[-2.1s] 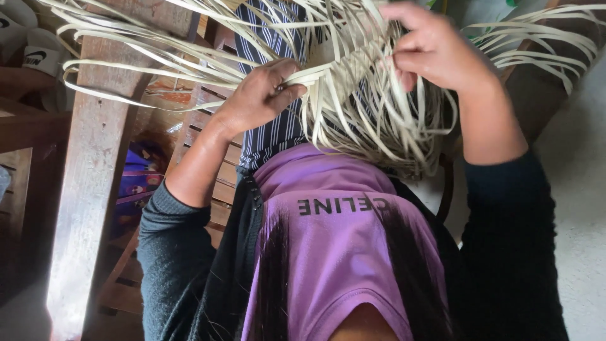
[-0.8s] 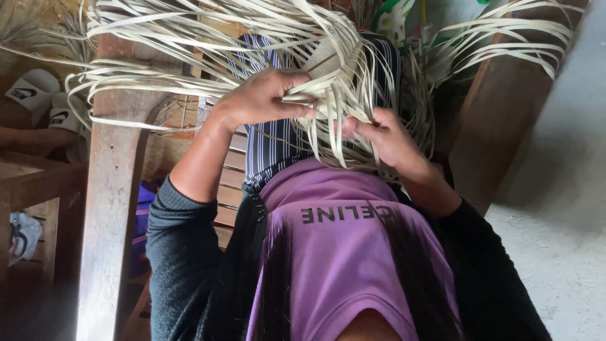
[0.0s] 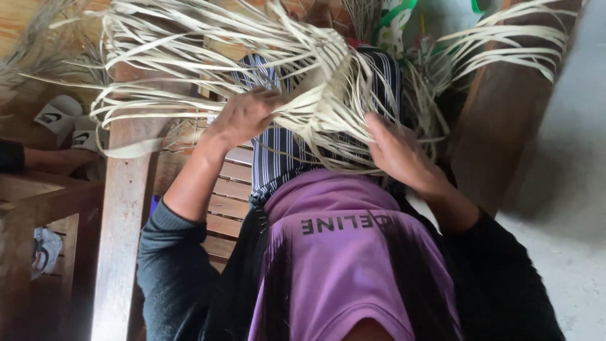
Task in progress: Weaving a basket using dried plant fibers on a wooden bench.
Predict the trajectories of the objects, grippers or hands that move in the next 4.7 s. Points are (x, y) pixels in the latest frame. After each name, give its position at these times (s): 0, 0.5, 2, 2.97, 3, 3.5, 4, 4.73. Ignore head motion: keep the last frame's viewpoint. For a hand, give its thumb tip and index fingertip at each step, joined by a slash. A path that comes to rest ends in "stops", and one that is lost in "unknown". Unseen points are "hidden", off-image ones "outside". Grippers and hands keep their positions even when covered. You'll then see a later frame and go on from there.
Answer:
partly woven dried-fiber basket: (324, 90) (308, 102) (270, 114) (273, 125) (274, 124) (300, 141) (282, 148) (269, 108)
left hand: (277, 114)/(288, 107) (87, 104)/(40, 51) (265, 141)/(263, 145) (282, 137)/(277, 131) (285, 137)/(279, 130) (299, 127)/(281, 140) (271, 126)/(258, 145) unknown
right hand: (372, 142)/(367, 130) (347, 173)/(342, 153) (292, 155)/(296, 158) (297, 144)/(298, 143) (298, 144)/(298, 144) (137, 167)/(178, 161) outside (290, 99)/(279, 91)

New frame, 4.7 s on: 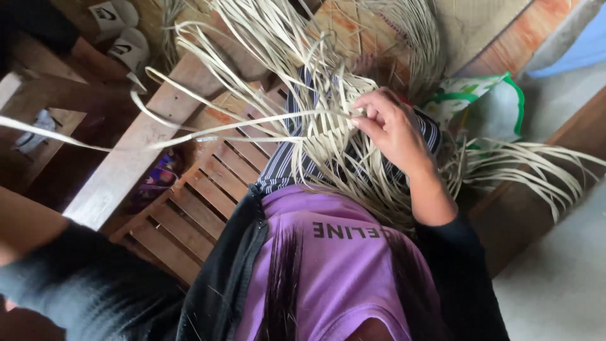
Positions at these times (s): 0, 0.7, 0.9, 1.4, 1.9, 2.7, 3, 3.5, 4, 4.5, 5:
partly woven dried-fiber basket: (333, 118) (334, 116) (333, 117) (326, 133) (343, 125) (329, 128) (342, 130) (361, 140) (366, 139) (345, 135) (330, 135)
right hand: (354, 120)/(350, 109) (350, 134)/(349, 135) (347, 142)/(346, 140) (352, 133)/(343, 124) (369, 147)/(367, 138) (355, 141)/(362, 136) (369, 146)/(377, 139) (389, 163)/(385, 134) (386, 148)/(396, 151) (347, 143)/(368, 146) (335, 133)/(352, 139)

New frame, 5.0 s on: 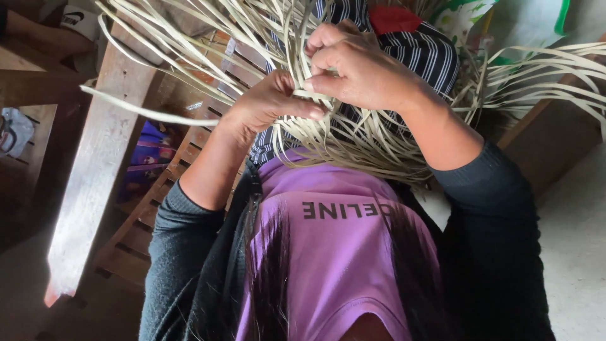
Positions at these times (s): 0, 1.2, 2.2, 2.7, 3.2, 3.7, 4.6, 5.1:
partly woven dried-fiber basket: (303, 90) (314, 98) (317, 98) (326, 93) (297, 113) (309, 109) (310, 103) (314, 80)
left hand: (318, 115)/(324, 103) (331, 112)/(333, 107) (288, 119)/(280, 117) (318, 125)/(312, 111) (230, 102)/(248, 106) (0, 79)/(14, 78) (292, 130)/(287, 131) (311, 120)/(303, 121)
right hand: (308, 85)/(331, 89) (315, 72)/(328, 67) (345, 99)/(336, 108) (336, 106)/(348, 109) (347, 109)/(359, 108) (339, 115)/(347, 113) (314, 101)/(341, 102) (317, 106)/(340, 90)

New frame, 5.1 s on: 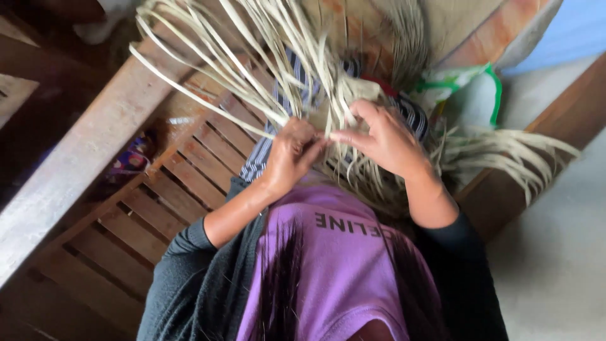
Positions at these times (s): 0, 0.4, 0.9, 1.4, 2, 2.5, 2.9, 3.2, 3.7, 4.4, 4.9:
partly woven dried-fiber basket: (339, 114) (350, 129) (331, 119) (336, 120) (345, 122) (356, 114) (360, 119) (353, 116) (353, 117) (366, 112) (359, 108)
left hand: (331, 145)/(323, 145) (335, 149)/(332, 147) (323, 132)/(316, 139) (318, 136)/(314, 147) (333, 143)/(326, 146) (334, 127)/(331, 128) (339, 129)/(335, 134) (336, 130)/(332, 132) (332, 126)/(327, 135) (346, 125)/(346, 131) (346, 129)/(348, 131)
right hand: (336, 135)/(356, 127) (338, 65)/(342, 60) outside (360, 124)/(360, 110) (364, 140)/(370, 138) (376, 119)/(382, 118) (380, 122)/(377, 132) (368, 117)/(378, 123) (367, 117)/(379, 122) (377, 137)/(389, 133) (351, 117)/(350, 119)

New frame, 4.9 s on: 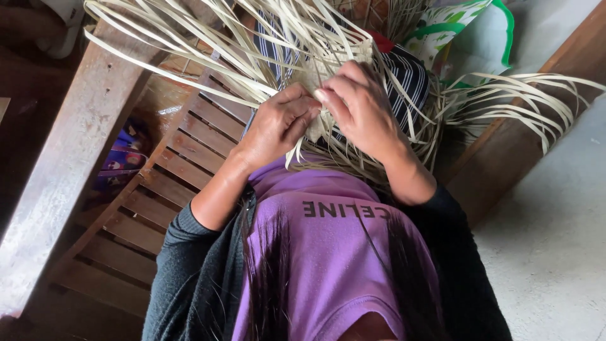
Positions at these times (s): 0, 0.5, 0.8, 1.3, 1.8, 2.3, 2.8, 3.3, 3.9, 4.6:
partly woven dried-fiber basket: (329, 81) (330, 86) (333, 87) (334, 89) (331, 86) (333, 69) (317, 82) (321, 76) (321, 82) (319, 82)
left hand: (316, 110)/(320, 111) (311, 107)/(314, 112) (312, 107)/(314, 114) (314, 109)/(315, 113) (318, 111)/(320, 115) (323, 119)/(317, 123) (313, 119)/(301, 119) (310, 108)/(303, 118) (312, 117)/(298, 127) (324, 123)/(307, 131)
right hand: (324, 92)/(323, 95) (334, 118)/(328, 123) (321, 136)/(318, 134) (335, 148)/(337, 145) (326, 136)/(326, 140) (329, 102)/(321, 103) (318, 93)/(317, 95) (309, 113)/(319, 120) (380, 108)/(388, 105) (327, 111)/(330, 128)

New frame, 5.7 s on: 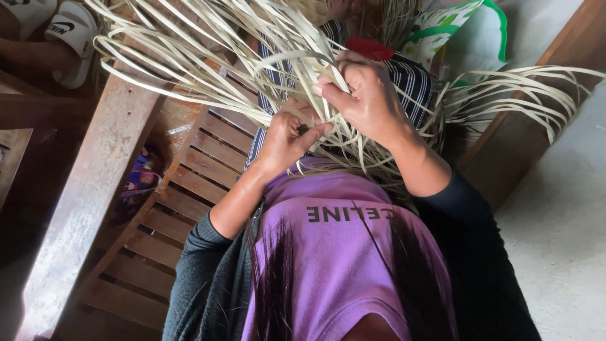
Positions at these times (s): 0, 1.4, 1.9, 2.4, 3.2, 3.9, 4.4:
partly woven dried-fiber basket: (312, 85) (336, 92) (328, 89) (314, 93) (310, 87) (329, 83) (328, 87)
left hand: (331, 127)/(321, 130) (333, 123)/(329, 140) (333, 124)/(323, 136) (332, 127)/(316, 139) (334, 122)/(318, 128) (328, 115)/(325, 128) (318, 109)/(327, 113)
right hand: (317, 85)/(323, 88) (336, 144)/(349, 153) (341, 125)/(339, 131) (335, 102)/(331, 101) (324, 99)/(326, 98) (326, 142)/(343, 117) (327, 150)/(335, 151)

